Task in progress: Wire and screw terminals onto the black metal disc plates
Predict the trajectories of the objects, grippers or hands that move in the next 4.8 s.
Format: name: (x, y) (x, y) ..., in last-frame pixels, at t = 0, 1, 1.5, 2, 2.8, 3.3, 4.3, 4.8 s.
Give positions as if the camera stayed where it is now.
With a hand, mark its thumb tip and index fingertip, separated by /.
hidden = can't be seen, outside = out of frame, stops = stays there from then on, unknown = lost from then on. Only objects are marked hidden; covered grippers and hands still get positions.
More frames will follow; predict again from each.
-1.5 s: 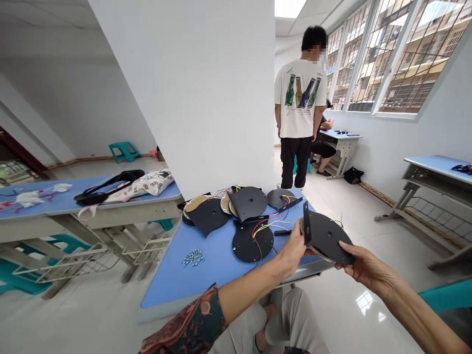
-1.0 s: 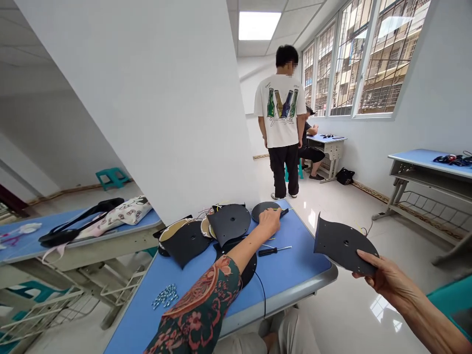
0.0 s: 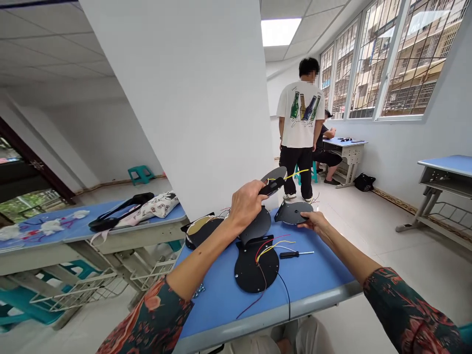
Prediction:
black disc plate assembly with tan disc and colored wires: (273, 181) (279, 226) (323, 281) (317, 311) (313, 346) (310, 328) (306, 292) (308, 297)
left hand: (262, 194)/(264, 191) (268, 250)/(271, 251) (268, 286)/(275, 257) (262, 287)/(307, 297) (288, 349)/(309, 319) unknown
right hand: (299, 212)/(300, 214) (313, 218)/(302, 226) (344, 277)/(334, 270) (328, 311)/(321, 284) (314, 312)/(313, 290) (342, 307)/(331, 282) (340, 323)/(335, 320) (353, 319)/(334, 323)

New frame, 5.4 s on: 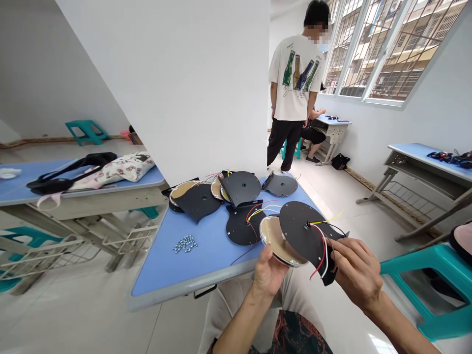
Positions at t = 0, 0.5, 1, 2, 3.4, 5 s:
black disc plate assembly with tan disc and colored wires: (304, 233) (301, 234) (314, 223) (325, 221) (302, 228) hidden
left hand: (271, 244)/(278, 223) (272, 245)/(279, 224) (268, 247)/(277, 225) (278, 243)/(298, 229) (291, 222)/(296, 215) unknown
right hand: (334, 253)/(325, 262) (331, 254)/(323, 263) (344, 242)/(335, 253) (354, 238)/(352, 250) (325, 240)/(317, 244) unknown

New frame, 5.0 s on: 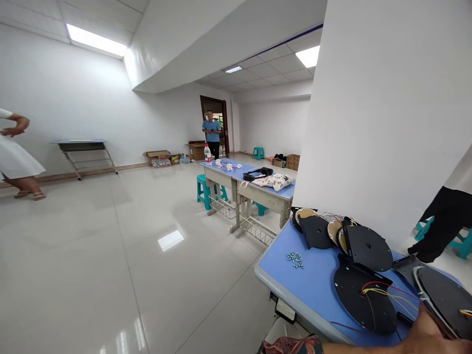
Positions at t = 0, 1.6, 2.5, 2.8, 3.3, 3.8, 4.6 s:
black disc plate assembly with tan disc and colored wires: hidden hidden (441, 283) (444, 282) (446, 287) (448, 291) (451, 293)

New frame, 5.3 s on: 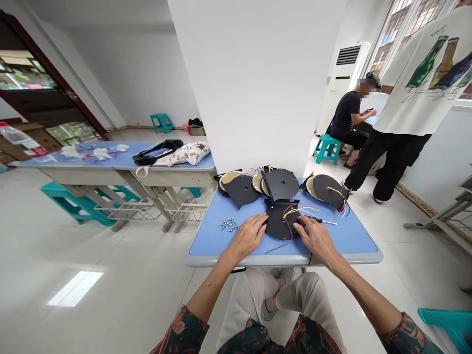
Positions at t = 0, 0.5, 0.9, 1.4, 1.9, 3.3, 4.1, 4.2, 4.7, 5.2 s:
black disc plate with center hole: (281, 183) (281, 183) (281, 183) (284, 186) (272, 170) stops
black-handled screwdriver: (321, 220) (321, 220) (321, 220) (321, 220) (321, 220) (316, 220) (368, 222) (365, 224) (351, 244) (326, 228)
left hand: (264, 226)/(270, 217) (262, 227)/(268, 218) (261, 224)/(266, 219) (273, 186)/(270, 186) (261, 174)/(263, 178) (283, 217)/(284, 216) (303, 243)/(303, 242) (312, 256)/(315, 250) unknown
right hand: (296, 224)/(297, 219) (292, 229)/(296, 226) (299, 225)/(297, 226) (299, 225)/(296, 227) (298, 225)/(296, 227) (324, 223)/(319, 220) (359, 224)/(369, 215) (355, 226)/(367, 222) (343, 241)/(353, 239) (315, 227)/(316, 230)

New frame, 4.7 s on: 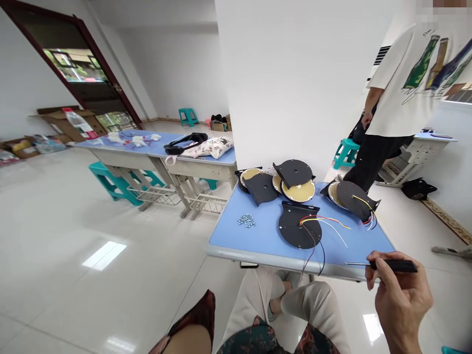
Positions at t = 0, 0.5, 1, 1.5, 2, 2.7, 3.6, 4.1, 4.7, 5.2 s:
black disc plate with screws and colored wires: (299, 226) (299, 226) (301, 229) (304, 231) (310, 236) (310, 234) (310, 234) (310, 234) (310, 238) (309, 238)
black-handled screwdriver: (387, 265) (357, 242) (314, 213) (332, 244) (355, 261) (356, 212) (352, 216) (347, 219) (348, 229) (319, 198)
small metal screw: hidden hidden hidden hidden hidden hidden (266, 216) (291, 209) (297, 213) (299, 213)
right hand: (378, 260)/(391, 260) (344, 239)/(344, 243) (312, 214)/(313, 212) (329, 245)/(330, 249) (337, 252)/(337, 271) (378, 201)/(361, 203) (371, 204)/(355, 207) (361, 207)/(347, 211) (362, 213)/(344, 216) (323, 189)/(317, 193)

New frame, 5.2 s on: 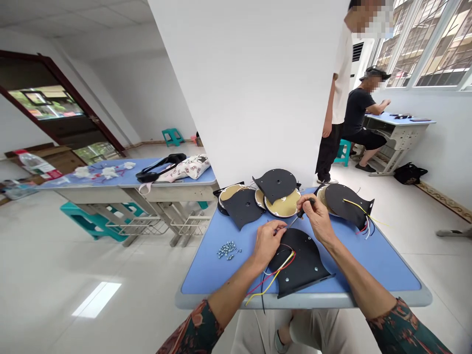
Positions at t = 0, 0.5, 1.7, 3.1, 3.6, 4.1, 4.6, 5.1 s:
black-handled screwdriver: (302, 211) (302, 212) (292, 206) (294, 208) (293, 209) (291, 210) stops
right hand: (304, 200)/(300, 204) (303, 206)/(301, 209) (283, 205)/(286, 209) (286, 208)/(288, 212) (285, 209)/(288, 213) (284, 208)/(285, 214) (285, 211)/(282, 204) (285, 211)/(280, 207)

